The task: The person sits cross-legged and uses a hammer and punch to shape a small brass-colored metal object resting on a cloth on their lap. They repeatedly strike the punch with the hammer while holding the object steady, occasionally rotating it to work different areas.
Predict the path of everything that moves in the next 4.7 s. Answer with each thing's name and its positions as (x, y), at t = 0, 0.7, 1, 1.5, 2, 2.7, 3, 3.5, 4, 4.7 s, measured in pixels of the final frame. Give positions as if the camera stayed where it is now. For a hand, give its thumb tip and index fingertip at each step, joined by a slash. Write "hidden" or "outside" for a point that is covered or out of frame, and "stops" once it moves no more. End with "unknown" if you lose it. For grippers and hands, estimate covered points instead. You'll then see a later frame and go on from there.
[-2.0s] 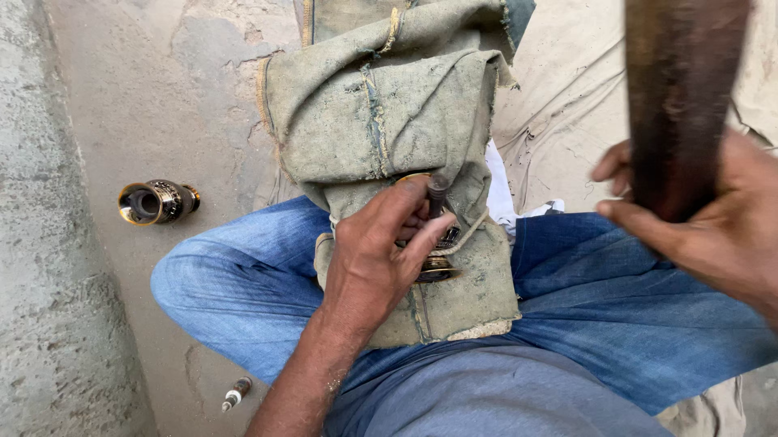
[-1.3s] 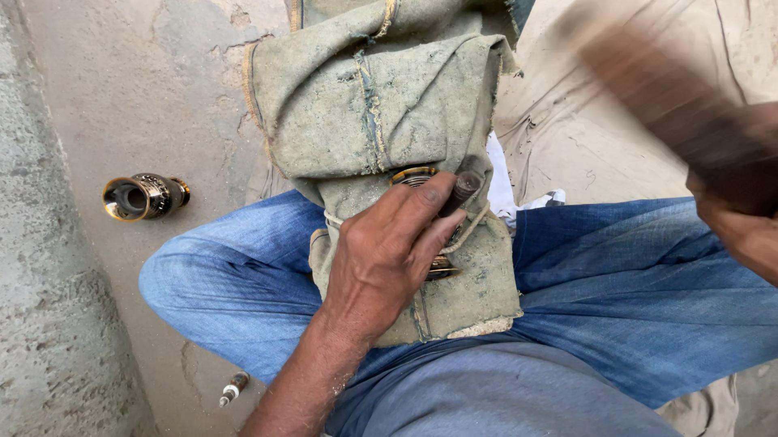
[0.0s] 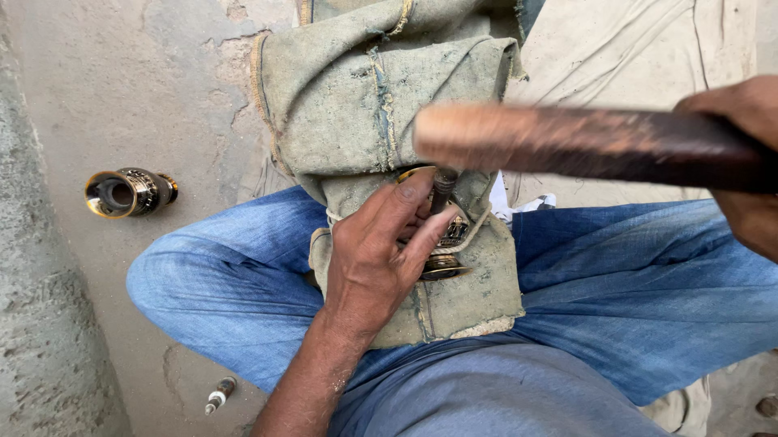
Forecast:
dark wooden mallet stick: (614, 146) (634, 143) (734, 90) (637, 38) (626, 55) (685, 41) (572, 108) (556, 119) (588, 128) (472, 161)
steel punch: (441, 192) (447, 198) (420, 200) (399, 194) (409, 196) (393, 204) (392, 201) (390, 203) (394, 207) (417, 312)
left hand: (453, 222)/(435, 173) (450, 223)/(438, 175) (434, 223)/(415, 178) (421, 219)/(394, 177) (426, 222)/(406, 178) (413, 225)/(387, 183) (414, 226)/(390, 186) (411, 225)/(386, 190) (414, 227)/(389, 190) (403, 301)/(414, 256)
right hand: (673, 157)/(673, 138) (677, 169)/(672, 155) (680, 163)/(675, 148) (649, 134)/(647, 120) (689, 146)/(681, 121) (673, 143)/(665, 113) (649, 117)/(644, 85) (620, 108)/(615, 73) (670, 117)/(666, 98) (515, 252)/(483, 203)

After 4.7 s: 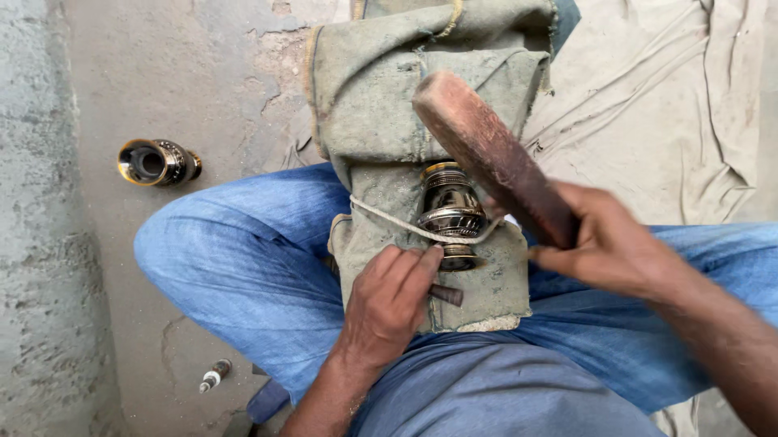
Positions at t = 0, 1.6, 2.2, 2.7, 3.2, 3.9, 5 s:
dark wooden mallet stick: (498, 160) (616, 154) (613, 149) (624, 167) (616, 113) (636, 96) (568, 116)
steel punch: (438, 291) (486, 180) (489, 176) (478, 190) (445, 179) (454, 181) (414, 186)
left hand: (424, 282)/(441, 237) (487, 202)/(483, 156) (489, 201)/(484, 158) (482, 205)/(477, 166) (462, 203)/(440, 165) (463, 204)/(447, 164) (438, 207)/(408, 168)
right hand: (531, 249)/(505, 201) (706, 176)/(698, 153) (674, 191)/(669, 162) (664, 204)/(665, 174) (679, 146)/(689, 109) (680, 151)/(682, 118) (644, 115)/(634, 83)

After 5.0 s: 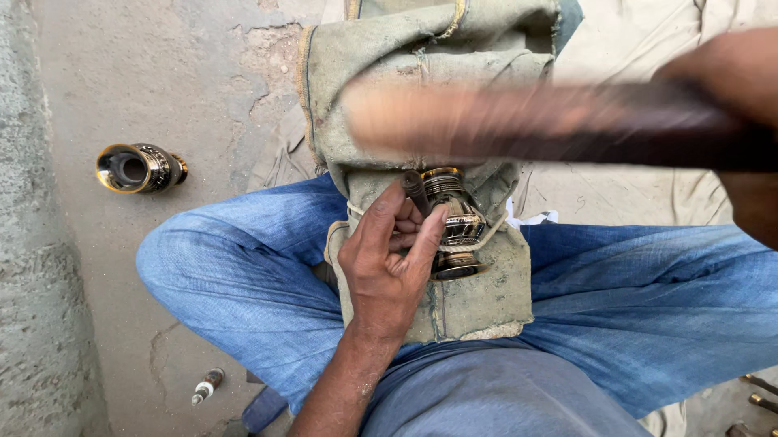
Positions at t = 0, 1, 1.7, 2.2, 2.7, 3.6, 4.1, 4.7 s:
dark wooden mallet stick: (577, 124) (750, 96) (672, 170) (636, 185) (724, 166) (479, 194) (633, 133) (612, 173)
steel punch: (418, 197) (482, 200) (523, 195) (532, 194) (535, 199) (503, 294) (456, 190) (471, 199)
left hand: (444, 219)/(411, 179) (490, 225)/(475, 185) (520, 221)/(522, 178) (523, 219)/(530, 178) (524, 222)/(535, 183) (466, 296)/(486, 263) (474, 217)/(457, 180) (481, 218)/(470, 177)
right hand: (658, 123)/(648, 90) (674, 182)/(693, 187) (680, 225)/(682, 209) (714, 209)/(696, 191) (698, 218)/(692, 197) (512, 262)/(484, 229) (582, 216)/(591, 191) (684, 177)/(688, 160)

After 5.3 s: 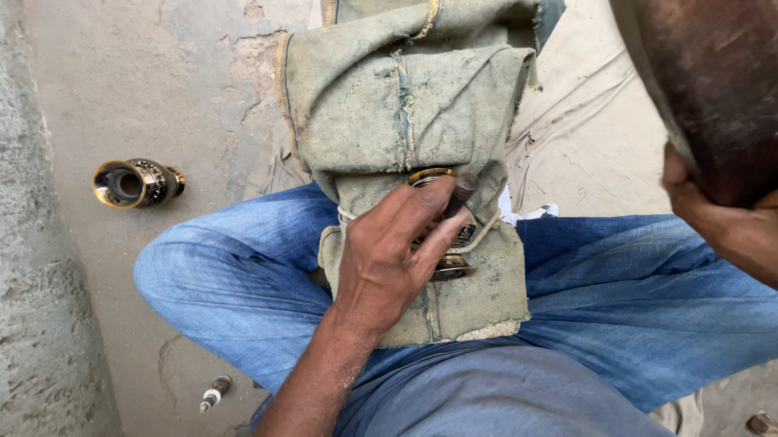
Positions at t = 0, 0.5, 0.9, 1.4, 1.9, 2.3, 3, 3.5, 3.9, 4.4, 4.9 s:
dark wooden mallet stick: (711, 91) (614, 99) (606, 74) (631, 92) (771, 95) (653, 44) (682, 49) (647, 157) (632, 236) (647, 234) (682, 212)
steel punch: (458, 198) (425, 199) (421, 195) (431, 196) (405, 194) (403, 192) (413, 197) (385, 188) (522, 196) (551, 206) (551, 203)
left hand: (462, 224)/(449, 182) (442, 219)/(421, 179) (443, 215)/(420, 177) (443, 218)/(424, 177) (427, 218)/(402, 181) (427, 217)/(400, 179) (431, 222)/(410, 185) (416, 214)/(395, 177) (521, 225)/(514, 188) (537, 228)/(549, 193) (536, 225)/(552, 189)
right hand: (664, 177)/(665, 140) (690, 140)/(697, 122) (671, 144)/(659, 111) (660, 147)/(650, 111) (669, 134)/(664, 101) (654, 121)/(650, 90) (662, 142)/(662, 108) (589, 244)/(601, 210) (604, 332)/(608, 262) (625, 325)/(643, 262) (619, 311)/(644, 262)

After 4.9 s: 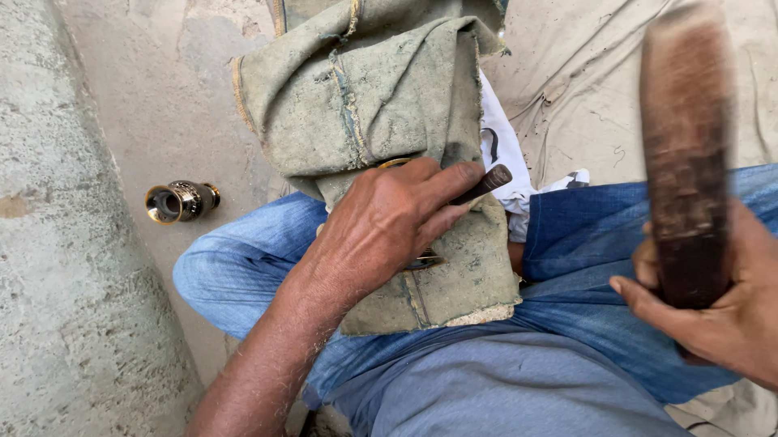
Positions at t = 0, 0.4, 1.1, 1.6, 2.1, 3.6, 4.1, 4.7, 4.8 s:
dark wooden mallet stick: (688, 170) (624, 204) (686, 149) (596, 138) (546, 155) (666, 67) outside (611, 244) (604, 214)
steel punch: (480, 187) (483, 189) (431, 178) (439, 181) (441, 191) (411, 183) (411, 191) (243, 270) (235, 269)
left hand: (467, 212)/(480, 172) (464, 216)/(480, 176) (436, 208)/(425, 158) (437, 210)/(430, 168) (438, 212)/(437, 169) (410, 213)/(400, 167) (410, 218)/(403, 178) (252, 277)/(234, 261) (241, 279)/(223, 266)
right hand: (617, 290)/(646, 233) (621, 275)/(646, 230) (641, 261)/(664, 213) (651, 182)/(642, 149) (626, 178)/(623, 161) (664, 141)/(664, 117) (711, 167)/(709, 155) (477, 264)/(492, 247) (476, 259)/(494, 240)

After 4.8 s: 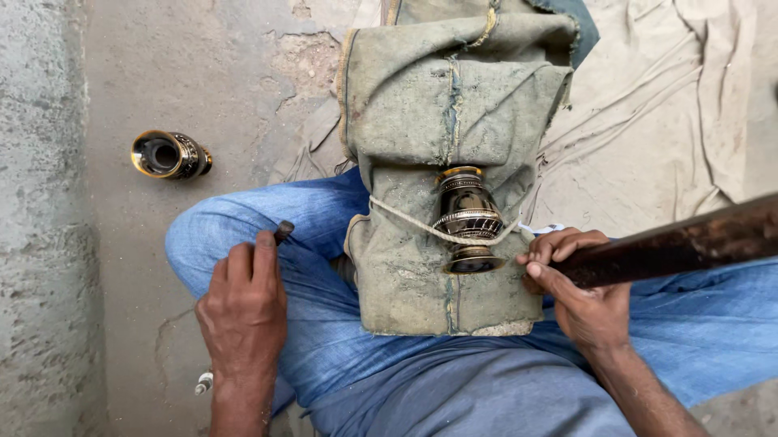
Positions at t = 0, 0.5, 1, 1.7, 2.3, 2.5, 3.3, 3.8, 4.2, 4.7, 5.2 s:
dark wooden mallet stick: (675, 245) (699, 180) outside (646, 181) (687, 174) (714, 171) (764, 133) (676, 198) (674, 205) (602, 155) (510, 176)
steel punch: (278, 237) (462, 191) (470, 188) (471, 192) (478, 190) (482, 190) (486, 198) (490, 199) (484, 201) (440, 240) (516, 269)
left hand: (280, 249)/(267, 231) (465, 218)/(459, 177) (476, 217)/(466, 161) (476, 217)/(472, 167) (477, 220)/(482, 167) (476, 219)/(484, 170) (477, 223)/(492, 175) (479, 222)/(496, 178) (478, 224)/(500, 176) (443, 260)/(444, 223) (486, 276)/(500, 237)
right hand: (535, 271)/(561, 255) (572, 259)/(597, 235) (696, 201)/(714, 192) (722, 175)/(729, 159) (727, 183)/(724, 160) (725, 186)/(723, 165) (725, 205)/(725, 180) (728, 216)/(723, 182) (717, 225)/(713, 184) (585, 250)/(575, 210) (523, 256)/(502, 211)

